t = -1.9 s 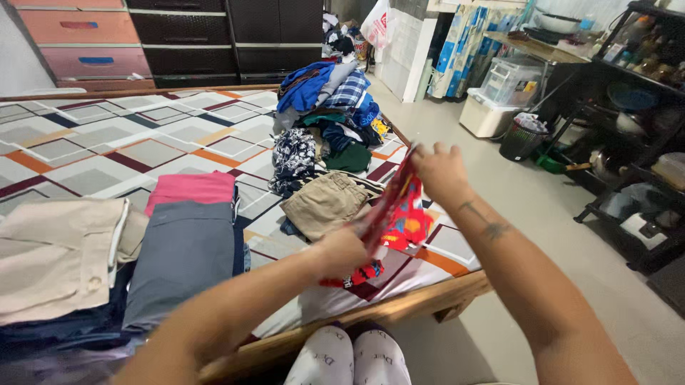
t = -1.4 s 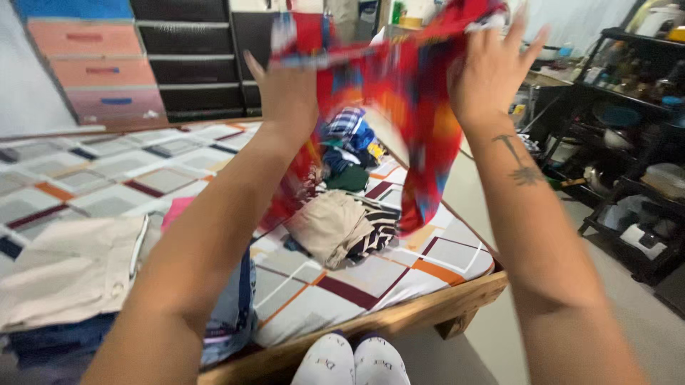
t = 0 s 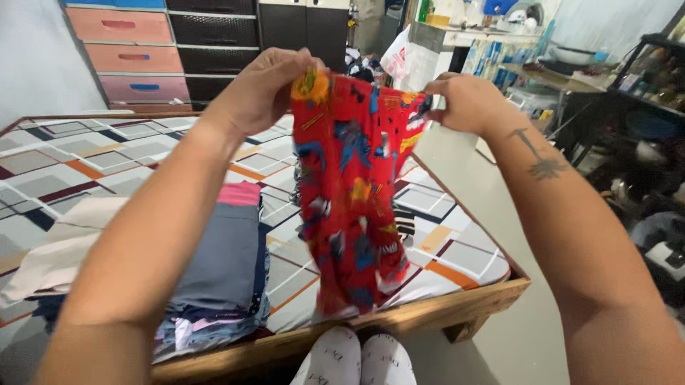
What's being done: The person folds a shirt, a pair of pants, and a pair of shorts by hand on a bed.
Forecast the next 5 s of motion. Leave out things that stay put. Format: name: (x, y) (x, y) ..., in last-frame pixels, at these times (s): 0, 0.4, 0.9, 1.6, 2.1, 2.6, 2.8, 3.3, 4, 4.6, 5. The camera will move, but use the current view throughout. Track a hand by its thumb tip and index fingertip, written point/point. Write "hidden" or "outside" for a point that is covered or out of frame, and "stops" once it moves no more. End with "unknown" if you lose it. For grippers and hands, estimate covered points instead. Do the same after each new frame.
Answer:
red Batman pajama pants: (353, 176) (358, 131) (344, 187) (337, 207) (355, 139) (359, 156) (349, 153) (313, 190) (343, 209) (432, 155) (441, 175)
left hand: (318, 87)/(327, 101) (308, 37)/(293, 31) (303, 58)/(316, 53) (318, 135)/(317, 133) (301, 54)/(287, 63) outside/(276, 12) outside (356, 82)/(347, 66) (381, 114)/(376, 85) (387, 172)/(401, 175) (396, 134)/(427, 135)
right hand: (430, 115)/(431, 97) (461, 30)/(475, 32) (408, 148)/(403, 131) (414, 144)/(410, 138) (433, 68)/(442, 59) (498, 12)/(501, 24) outside (375, 62)/(389, 65) (395, 121)/(382, 108) (488, 13)/(487, 18) (532, 39)/(519, 31)

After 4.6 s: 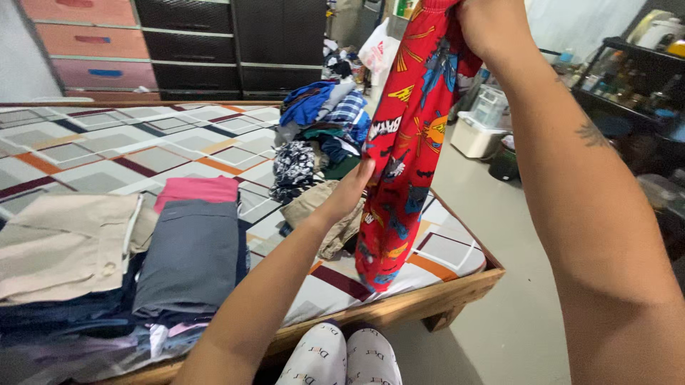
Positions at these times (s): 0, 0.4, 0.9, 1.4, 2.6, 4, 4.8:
red Batman pajama pants: (412, 144) (421, 165) (402, 138) (392, 127) (390, 260) stops
left hand: (367, 162)/(381, 165) (376, 124)/(407, 125) (347, 99)/(355, 96) (307, 95)/(311, 83) (324, 279)/(316, 278) (297, 279)/(292, 280) (306, 271)/(292, 265)
right hand: outside/(467, 6) (510, 29)/(498, 20) (522, 29)/(509, 16) (475, 22)/(471, 19) (388, 237)/(382, 227) (378, 271)/(378, 268) (398, 234)/(394, 231)

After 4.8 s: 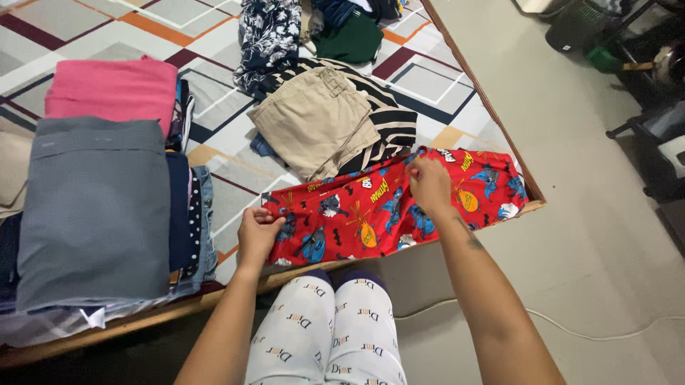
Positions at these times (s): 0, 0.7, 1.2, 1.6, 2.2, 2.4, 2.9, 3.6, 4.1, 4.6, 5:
red Batman pajama pants: (391, 209) (393, 200) (391, 204) (343, 162) (156, 194) (108, 218) (103, 136) (187, 122) (347, 139) (405, 212) (386, 190)
left hand: (283, 219)/(265, 211) (286, 212)/(280, 206) (292, 193)/(280, 191) (233, 68)/(215, 55) unknown
right hand: (413, 175)/(408, 170) (422, 159)/(410, 148) (426, 169)/(412, 161) (462, 171)/(454, 156) (404, 230)/(367, 212) (352, 257)/(327, 254) (372, 156)/(380, 141) (487, 103)/(481, 88) (610, 134)/(616, 118) (431, 155)/(445, 130) (311, 227)/(314, 195)

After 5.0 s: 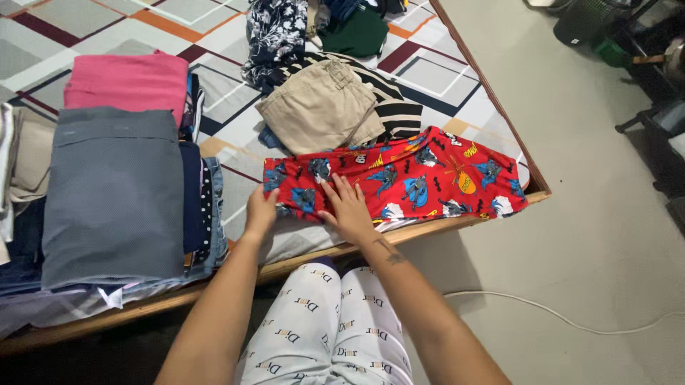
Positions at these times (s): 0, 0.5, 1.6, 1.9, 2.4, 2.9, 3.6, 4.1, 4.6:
red Batman pajama pants: (396, 180) (398, 192) (410, 184) (399, 182) (403, 186) (384, 212) (396, 207) (364, 210) (370, 211)
left hand: (276, 190)/(266, 188) (297, 224)/(303, 216) (380, 186)/(380, 157) (360, 194)/(364, 166) (290, 182)/(294, 177) (280, 189)/(269, 161) (313, 208)/(294, 198) (307, 194)/(308, 169) (336, 204)/(315, 188)
right hand: (322, 213)/(327, 182) (374, 228)/(370, 217) (380, 175)/(390, 149) (398, 166)/(416, 143) (329, 203)/(343, 174) (301, 214)/(307, 190) (352, 208)/(362, 176) (323, 191)/(317, 180) (370, 210)/(368, 192)

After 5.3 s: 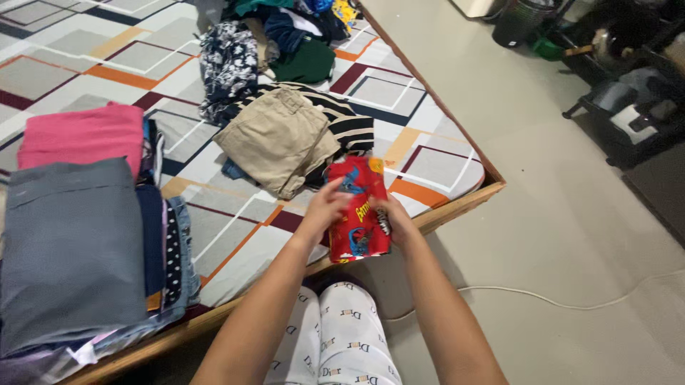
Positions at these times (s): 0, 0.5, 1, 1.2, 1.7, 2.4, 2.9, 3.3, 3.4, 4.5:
red Batman pajama pants: (359, 210) (362, 225) (17, 209) (37, 270) (21, 273) (64, 252) stops
khaki shorts: (278, 139) (278, 139) (278, 139) (278, 139) (278, 139) (278, 139) (281, 147) (278, 204) (284, 224) (303, 268)
left hand: (348, 198)/(340, 181) (352, 206)/(354, 200) (2, 219)/outside (1, 260)/outside (10, 244)/outside (67, 212)/(32, 180) (220, 190)/(199, 159) (255, 222)/(251, 200) (265, 240)/(260, 213) (250, 256)/(263, 237)
right hand: (375, 199)/(364, 192) (379, 209)/(372, 204) (91, 209)/(87, 176) (83, 243)/(108, 204) (51, 250)/(27, 199) (189, 203)/(188, 173) (291, 160)/(299, 157) (316, 204)/(308, 196) (319, 214)/(314, 206) (329, 248)/(331, 221)

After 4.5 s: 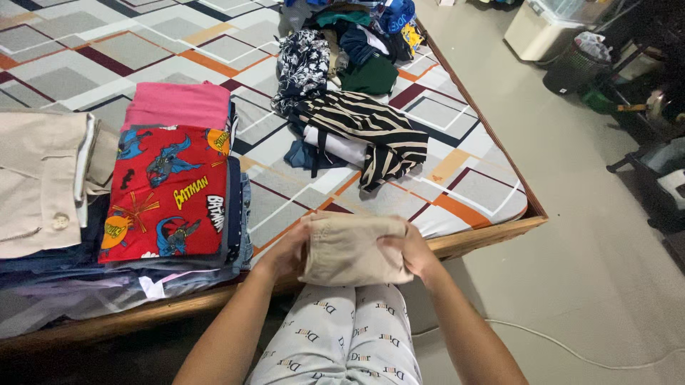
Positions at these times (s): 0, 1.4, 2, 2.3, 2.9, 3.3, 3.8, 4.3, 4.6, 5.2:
khaki shorts: (355, 249) (380, 208) (372, 208) (381, 206) (379, 205) (366, 207) (363, 218) stops
left hand: (315, 226)/(324, 215) (324, 210)/(324, 181) (307, 223)/(291, 214) (302, 195)/(295, 193) (328, 221)/(323, 220) (294, 225)/(282, 220) (295, 193)/(284, 191) (308, 204)/(307, 203) (289, 203)/(279, 202) (286, 215)/(286, 203)
right hand: (381, 237)/(385, 214) (443, 199)/(451, 185) (447, 208)/(459, 208) (457, 194)/(464, 190) (445, 196)/(444, 195) (450, 209)/(456, 206) (359, 199)/(364, 183) (359, 186)/(345, 175) (351, 185)/(343, 178) (347, 179)/(348, 178)

